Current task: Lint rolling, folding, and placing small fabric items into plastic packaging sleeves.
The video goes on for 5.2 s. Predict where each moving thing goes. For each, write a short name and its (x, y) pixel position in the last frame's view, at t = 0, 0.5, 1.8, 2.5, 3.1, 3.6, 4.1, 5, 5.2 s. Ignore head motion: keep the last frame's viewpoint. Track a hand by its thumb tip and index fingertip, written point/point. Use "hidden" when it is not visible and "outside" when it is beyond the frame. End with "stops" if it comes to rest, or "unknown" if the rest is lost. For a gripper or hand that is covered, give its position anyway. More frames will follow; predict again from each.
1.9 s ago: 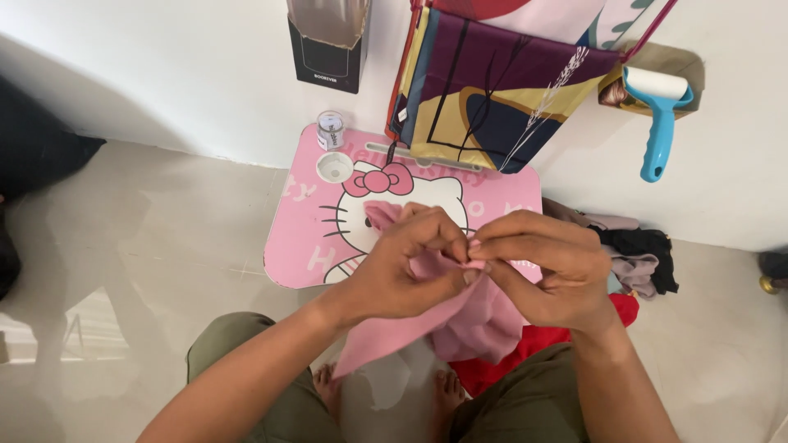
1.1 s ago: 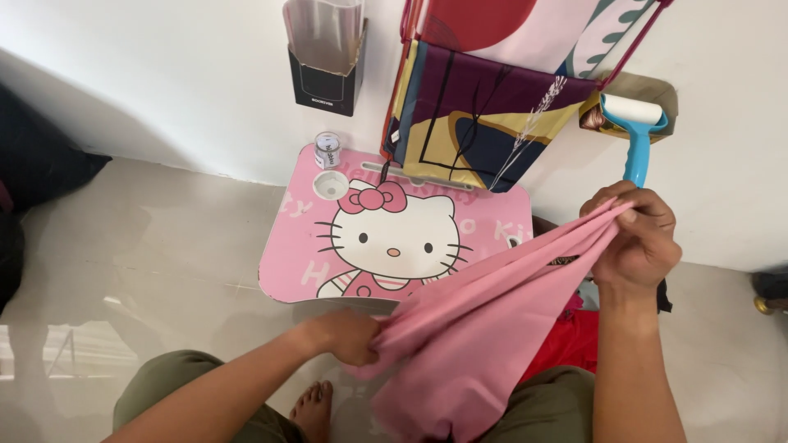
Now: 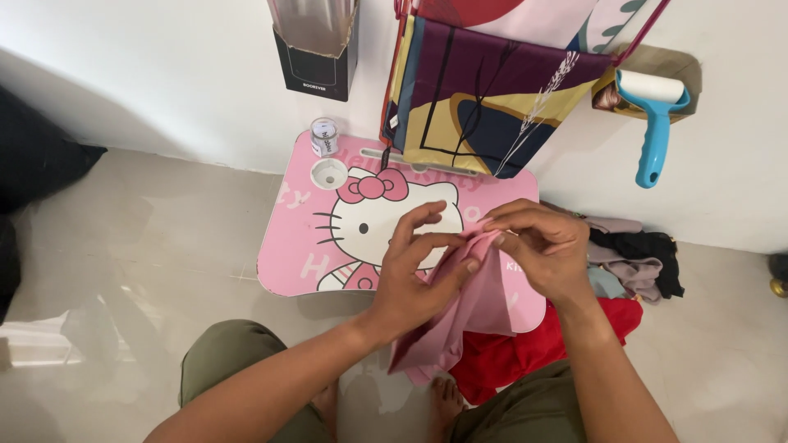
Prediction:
pink fabric scarf: (462, 302) (444, 314) stops
left hand: (477, 260)/(464, 242) (461, 257)/(456, 245) (451, 256)/(451, 254) (452, 261)/(450, 253) (448, 248)/(439, 235) (445, 243)/(437, 236) (449, 253)/(444, 245) (449, 261)/(451, 251) (444, 260)/(446, 249)
right hand: (490, 240)/(492, 232) (462, 245)/(460, 244) (463, 253)/(457, 255) (461, 254)/(457, 247) (454, 256)/(453, 250) (452, 259)/(447, 254) (451, 252)/(450, 243) (449, 252)/(452, 248) (451, 252)/(453, 248)

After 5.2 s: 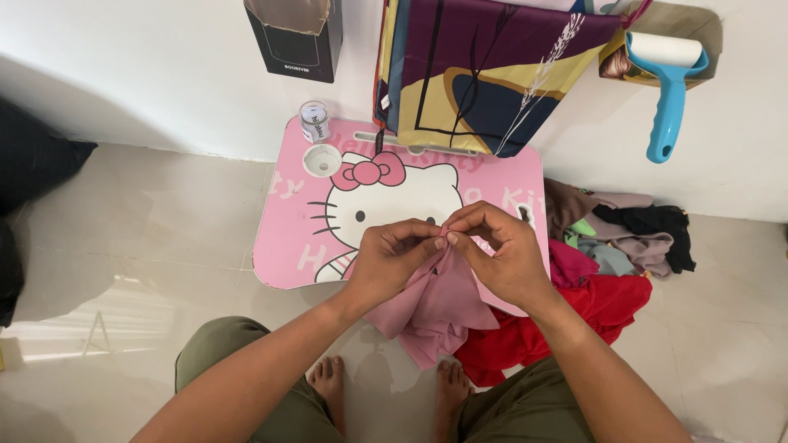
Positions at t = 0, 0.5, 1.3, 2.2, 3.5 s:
pink fabric scarf: (438, 299) (436, 300) (442, 287) (497, 265) (463, 243)
left hand: (441, 244)/(443, 233) (445, 249)/(446, 238) (405, 268)/(414, 256) (347, 251)/(354, 243) (212, 180)/(223, 162)
right hand: (447, 236)/(450, 232) (447, 238)/(444, 233) (543, 209)/(543, 209) (733, 178)/(729, 172) outside

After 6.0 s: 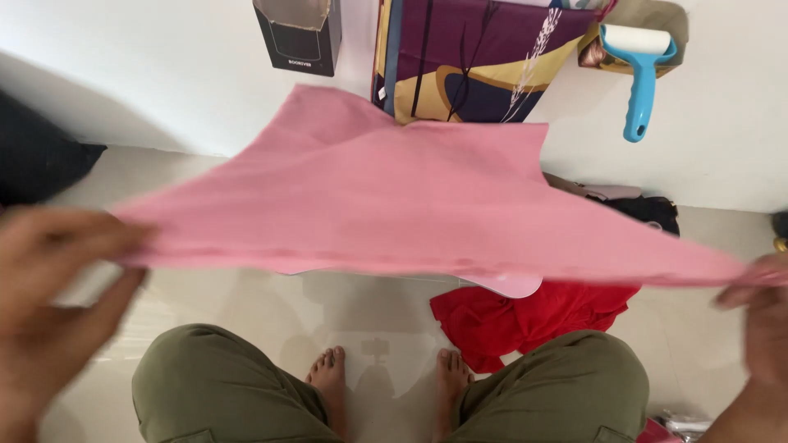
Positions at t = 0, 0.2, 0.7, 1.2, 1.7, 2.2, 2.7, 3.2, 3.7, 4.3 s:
pink fabric scarf: (400, 197) (409, 227) (399, 273) (397, 230) (406, 225) (406, 226) (402, 220) (402, 220) (410, 226) (419, 217)
left hand: (151, 287)/(160, 251) (215, 303)/(227, 282) (202, 365)/(219, 359) (271, 193)/(274, 192) (296, 168)/(295, 168) (300, 178)/(285, 161) (286, 237)/(261, 206) (285, 274)/(282, 248) (286, 289)/(287, 265) (208, 198)/(216, 185)
right hand: (770, 295)/(748, 278) (652, 313)/(641, 302) (649, 345)/(636, 343) (571, 199)/(570, 194) (534, 182)/(536, 183) (525, 187)/(536, 179) (524, 252)/(543, 226) (516, 298)/(522, 269) (527, 295)/(521, 283) (625, 213)/(619, 207)

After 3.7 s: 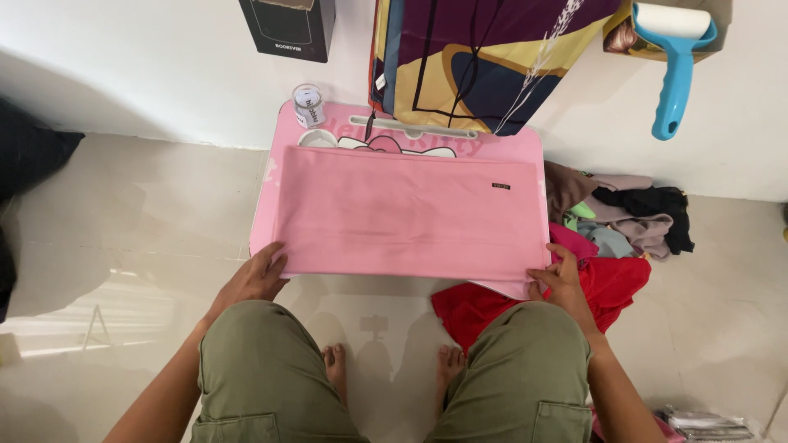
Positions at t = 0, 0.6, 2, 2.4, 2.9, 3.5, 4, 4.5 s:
pink fabric scarf: (412, 215) (427, 211) (404, 216) (396, 211) stops
left hand: (284, 282)/(285, 257) (198, 191)/(206, 177) (272, 281)/(268, 275) (363, 247)/(366, 204) (340, 193)/(336, 160) (322, 199)/(308, 167) (312, 201)/(290, 171) (247, 279)/(218, 247)
right hand: (531, 285)/(526, 273) (643, 204)/(638, 198) (534, 277)/(529, 271) (433, 235)/(428, 203) (460, 191)/(469, 156) (480, 196)/(493, 164) (498, 190)/(514, 162) (628, 144)/(609, 144)

